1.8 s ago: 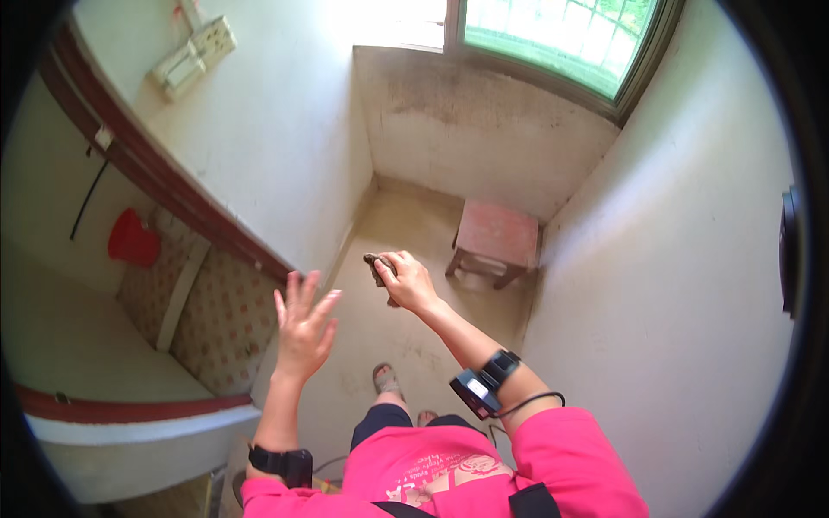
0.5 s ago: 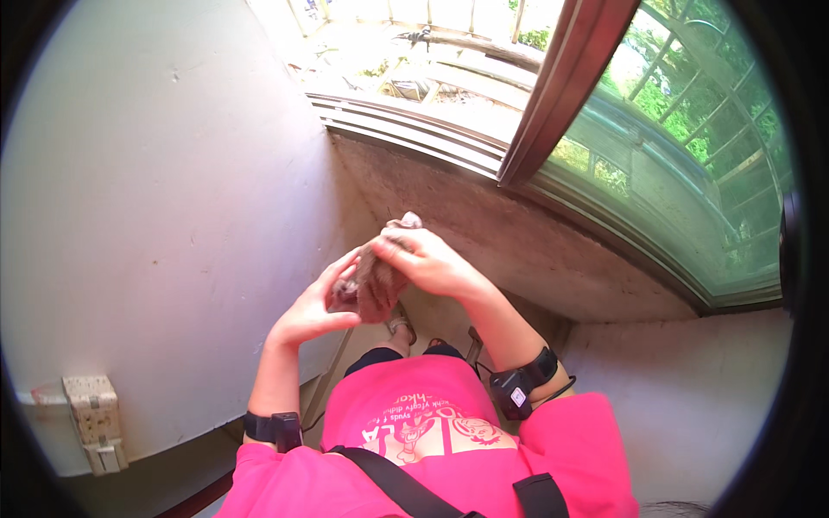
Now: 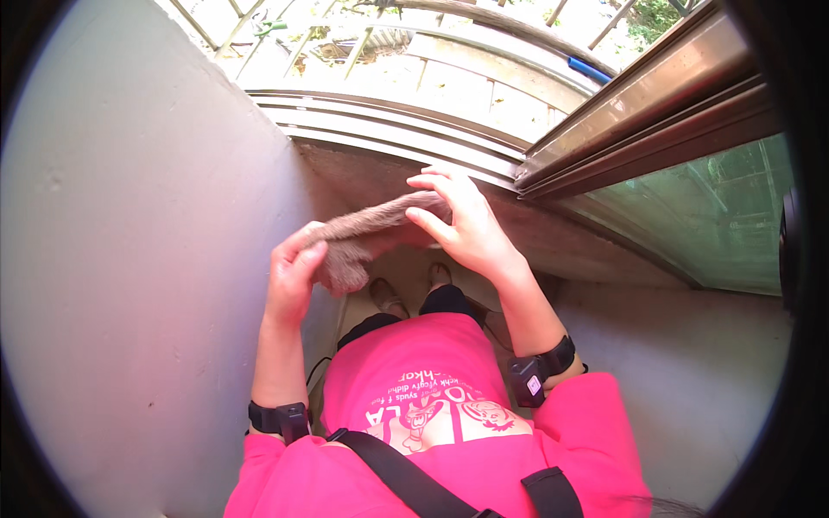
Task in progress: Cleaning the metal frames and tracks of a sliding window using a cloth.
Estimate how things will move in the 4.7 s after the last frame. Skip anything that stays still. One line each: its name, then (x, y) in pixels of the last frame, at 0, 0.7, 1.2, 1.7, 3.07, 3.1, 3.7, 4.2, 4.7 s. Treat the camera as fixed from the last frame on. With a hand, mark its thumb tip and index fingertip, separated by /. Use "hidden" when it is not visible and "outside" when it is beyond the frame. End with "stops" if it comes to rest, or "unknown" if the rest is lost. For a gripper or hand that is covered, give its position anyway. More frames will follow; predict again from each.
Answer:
brown cleaning cloth: (369, 240) (332, 208) (340, 241) (401, 222) (341, 126) (341, 127) (345, 132) (340, 129) (374, 145)
left hand: (319, 243)/(338, 233) (256, 210)/(280, 188) (305, 205)/(334, 210) (362, 216)/(356, 202) (348, 145)/(348, 138) (351, 146)/(351, 139) (387, 165)/(390, 158) (345, 145)/(341, 133) (383, 162)/(393, 146)
right hand: (414, 208)/(416, 187) (405, 173)/(423, 208) (360, 261)/(347, 210) (445, 227)/(449, 214) (495, 266)/(490, 259) (497, 269)/(492, 262) (519, 274)/(516, 267) (523, 265)/(517, 257) (489, 253)/(480, 242)

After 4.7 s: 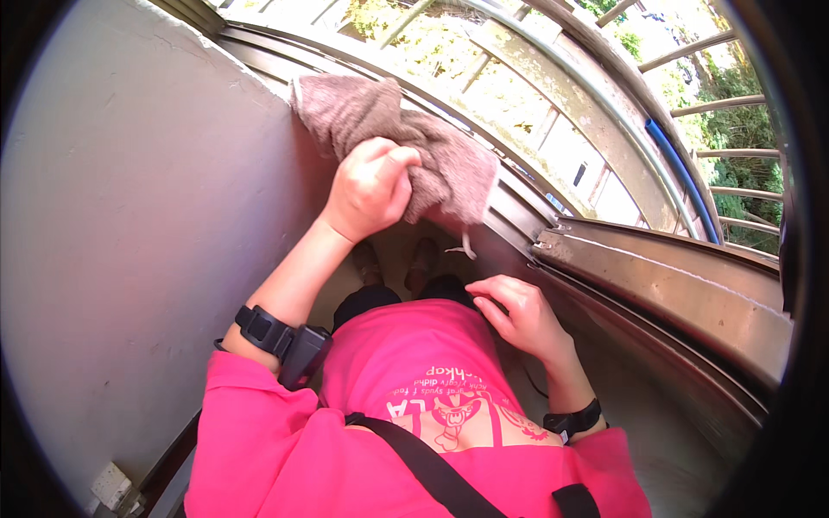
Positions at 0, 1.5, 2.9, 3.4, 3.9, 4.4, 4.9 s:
brown cleaning cloth: (395, 145) (326, 109) (304, 102) (249, 85) (242, 72) (197, 37) (229, 43)
left hand: (399, 167)/(416, 156) (337, 246)/(345, 240) (321, 254)/(328, 245) (310, 259)/(317, 250) (309, 261)/(316, 250) (313, 269)/(319, 258) (320, 272)/(323, 260)
right hand: (481, 301)/(476, 287) (317, 74)/(310, 71) (308, 104)/(302, 101) (247, 75)/(250, 73) (220, 70)/(221, 67) (200, 50)/(185, 45) (200, 73)/(202, 70)

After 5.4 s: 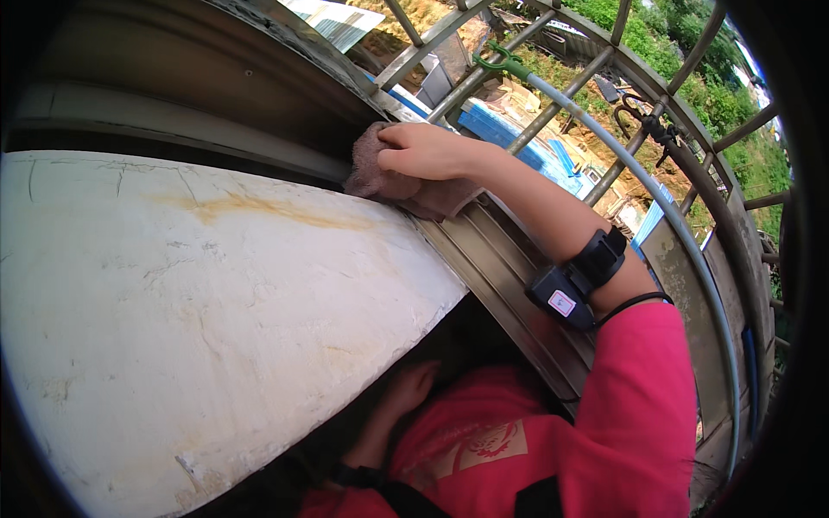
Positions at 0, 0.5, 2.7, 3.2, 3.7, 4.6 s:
brown cleaning cloth: (404, 179) (370, 179) hidden hidden hidden (397, 117)
right hand: (382, 173)/(386, 157) (347, 165)/(346, 153) unknown

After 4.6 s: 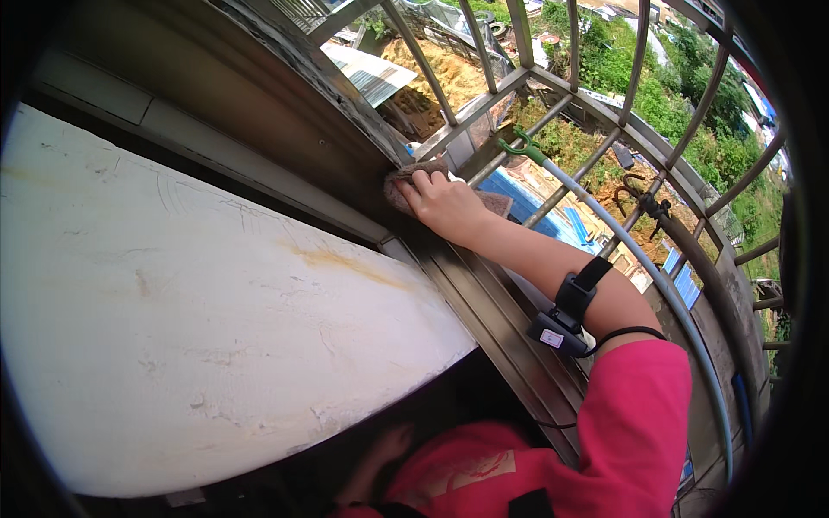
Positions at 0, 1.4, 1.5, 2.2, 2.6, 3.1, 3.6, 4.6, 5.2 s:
brown cleaning cloth: (427, 189) (635, 433) (635, 442) (580, 406) (581, 408) (581, 410) (582, 414) (590, 417) (511, 333)
left hand: (410, 432)/(414, 422) (442, 437)/(451, 431) (441, 437)/(450, 431) (441, 438)/(450, 431) (439, 440)/(448, 434) (433, 434)/(441, 429) (426, 432)/(433, 426) (421, 435)/(429, 428) (413, 428)/(420, 422)
right hand: (424, 201)/(405, 182) (698, 427)/(708, 413) (694, 438)/(706, 425) (590, 439)/(637, 428) (592, 435)/(603, 418) (567, 430)/(597, 416) (579, 450)/(595, 423) (594, 441)/(596, 436) (496, 342)/(480, 307)

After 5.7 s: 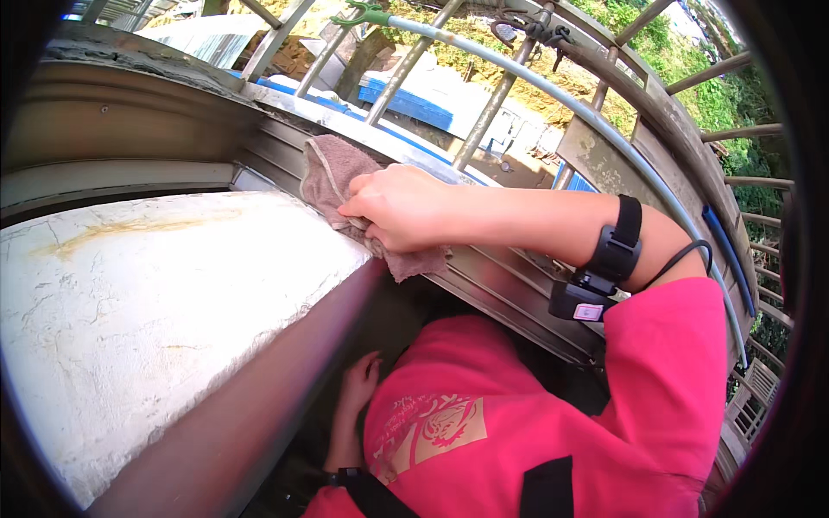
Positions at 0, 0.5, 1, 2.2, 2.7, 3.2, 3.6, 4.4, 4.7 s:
brown cleaning cloth: (356, 201) (317, 188) (356, 202) (287, 178) (244, 140) (327, 12) (346, 112) (355, 184) (291, 142)
left hand: (375, 362)/(375, 352) (400, 340)/(403, 328) (408, 341)/(413, 324) (397, 343)/(401, 329) (402, 342)/(405, 327) (402, 341)/(405, 327) (402, 345)/(405, 330) (404, 344)/(407, 329) (413, 341)/(419, 326)
right hand: (377, 233)/(353, 214) (323, 190)/(301, 182) (376, 223)/(356, 208) (267, 165)/(256, 161) (255, 146)/(250, 138) outside (326, 64)/(279, 58) (390, 228)/(375, 217) (309, 156)/(298, 144)

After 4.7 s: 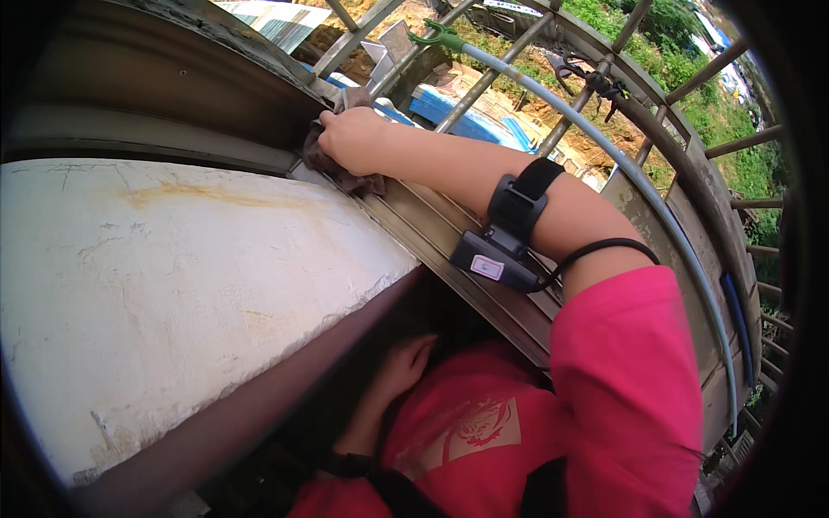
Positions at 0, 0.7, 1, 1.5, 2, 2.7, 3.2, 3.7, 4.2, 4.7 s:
brown cleaning cloth: (341, 149) (362, 174) (505, 261) (585, 314) (587, 323) (617, 322) (521, 245) (462, 209) (350, 136) (333, 132)
left hand: (426, 353)/(433, 340) (428, 364)/(435, 354) (437, 378)/(446, 369) (413, 389)/(420, 380) (423, 375)/(431, 366) (425, 373)/(432, 364) (420, 377)/(428, 367) (409, 362)/(415, 354) (430, 344)/(445, 329) (465, 325)/(486, 295)
right hand: (356, 164)/(347, 152) (370, 176)/(361, 172) (533, 289)/(520, 277) (567, 335)/(574, 324) (572, 345)/(578, 334) (604, 356)/(617, 338) (517, 268)/(523, 238) (474, 209)/(471, 197) (346, 152)/(353, 117) (320, 128)/(332, 114)

